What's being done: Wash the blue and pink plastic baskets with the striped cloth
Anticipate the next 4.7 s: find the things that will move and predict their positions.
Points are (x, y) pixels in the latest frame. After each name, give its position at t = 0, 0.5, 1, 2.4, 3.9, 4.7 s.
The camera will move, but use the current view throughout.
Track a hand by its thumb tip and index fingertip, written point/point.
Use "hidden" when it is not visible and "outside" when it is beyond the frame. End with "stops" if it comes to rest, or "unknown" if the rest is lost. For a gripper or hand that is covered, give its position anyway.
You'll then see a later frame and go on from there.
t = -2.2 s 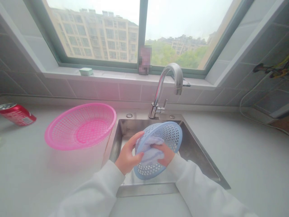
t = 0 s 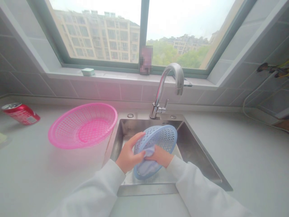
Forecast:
pale striped cloth: (148, 160) (150, 154) hidden (150, 153) (148, 154) (145, 160)

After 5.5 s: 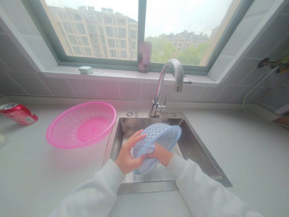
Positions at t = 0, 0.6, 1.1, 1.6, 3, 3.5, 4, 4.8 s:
blue plastic basket: (156, 146) (158, 145) (152, 139) (156, 149) (156, 152) (156, 147) stops
pale striped cloth: (147, 157) (152, 154) (160, 143) (151, 149) (150, 147) (148, 143) (151, 139) (155, 133)
left hand: (144, 155)/(146, 136) (144, 155)/(146, 135) (148, 163)/(140, 127) (146, 153)/(146, 135) (145, 151)/(147, 131) (139, 150)/(143, 130) (140, 147)/(142, 129) (140, 150)/(146, 130)
right hand: (144, 154)/(139, 145) (146, 151)/(142, 146) (154, 139)/(148, 136) (148, 154)/(145, 146) (145, 146)/(145, 138) (146, 145)/(145, 139) unknown

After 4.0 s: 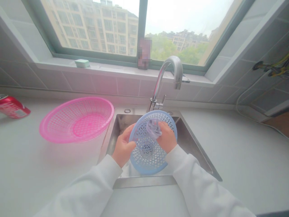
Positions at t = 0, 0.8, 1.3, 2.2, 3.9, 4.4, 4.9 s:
blue plastic basket: (153, 143) (152, 143) (154, 145) (152, 142) (152, 138) stops
pale striped cloth: (148, 136) (152, 130) (149, 136) (143, 147) (144, 151) (146, 154) hidden
left hand: (137, 143)/(139, 125) (137, 146)/(143, 127) (138, 145)/(143, 127) (138, 138)/(137, 123) (138, 150)/(147, 134) stops

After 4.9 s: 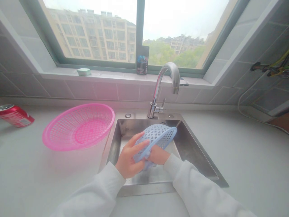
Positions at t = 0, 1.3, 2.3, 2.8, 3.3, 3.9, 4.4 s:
blue plastic basket: (154, 142) (155, 138) (155, 147) (156, 148) (155, 145) (156, 143) (157, 141)
pale striped cloth: hidden hidden (146, 154) (147, 156) (147, 159) (150, 157) (152, 156)
left hand: (141, 157)/(149, 141) (150, 164)/(144, 132) (142, 145)/(140, 128) (144, 152)/(145, 133) (144, 151)/(143, 132) (144, 155)/(144, 133) (145, 158)/(146, 135)

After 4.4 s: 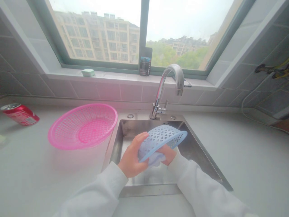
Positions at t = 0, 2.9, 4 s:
blue plastic basket: (160, 142) (151, 147) (157, 146)
pale striped cloth: (154, 157) (156, 144) hidden
left hand: (147, 158)/(149, 136) (151, 156)/(144, 130) (147, 146)/(142, 129)
right hand: (147, 148)/(142, 141) (152, 141)/(148, 138) unknown

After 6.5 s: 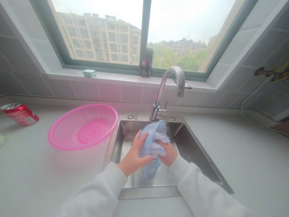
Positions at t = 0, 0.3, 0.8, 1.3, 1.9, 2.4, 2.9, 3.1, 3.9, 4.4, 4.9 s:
blue plastic basket: (153, 148) (155, 152) (155, 149) (155, 149) (160, 148) (157, 151) (155, 148) (155, 148) (156, 149) stops
pale striped cloth: (157, 145) (153, 152) (157, 147) (155, 148) (157, 147) (154, 153) (151, 159) (150, 162) (150, 160) (152, 156) (151, 157)
left hand: (153, 157)/(147, 133) (148, 149)/(145, 132) (154, 159)/(148, 132) (152, 155)/(146, 132) (153, 157)/(148, 133) (146, 149)/(148, 134) (145, 152)/(148, 136) (145, 151)/(148, 136) (144, 149)/(146, 135) stops
right hand: (153, 141)/(150, 137) (148, 146)/(147, 140) (153, 142)/(148, 139) (150, 144)/(147, 141) (152, 142)/(148, 139) unknown

